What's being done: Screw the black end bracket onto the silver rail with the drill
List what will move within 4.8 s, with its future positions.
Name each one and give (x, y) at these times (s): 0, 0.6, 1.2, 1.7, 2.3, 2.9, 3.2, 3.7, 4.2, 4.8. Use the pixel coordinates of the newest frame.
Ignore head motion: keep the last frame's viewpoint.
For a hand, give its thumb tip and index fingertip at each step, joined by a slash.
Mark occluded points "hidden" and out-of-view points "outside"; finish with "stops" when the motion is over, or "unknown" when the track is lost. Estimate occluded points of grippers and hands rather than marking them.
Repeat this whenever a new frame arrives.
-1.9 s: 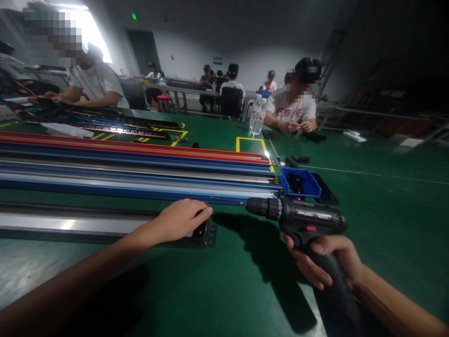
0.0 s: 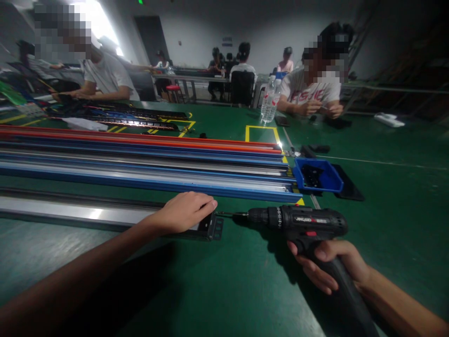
right hand: (318, 254)/(294, 250) (317, 254)/(293, 252) (316, 254)/(291, 252) (314, 251)/(291, 252) (304, 242)/(293, 254) stops

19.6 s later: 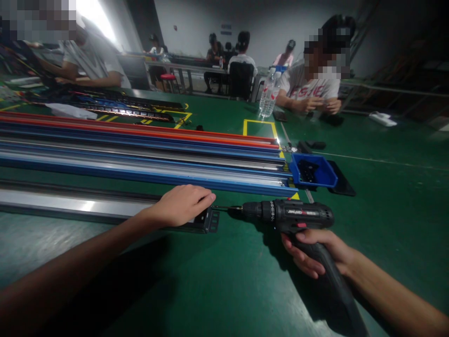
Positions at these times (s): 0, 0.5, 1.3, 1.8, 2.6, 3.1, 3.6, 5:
right hand: (297, 236)/(290, 246) (297, 235)/(288, 246) (298, 235)/(287, 244) (295, 233)/(284, 242) (296, 231)/(285, 242) (296, 230)/(284, 240) stops

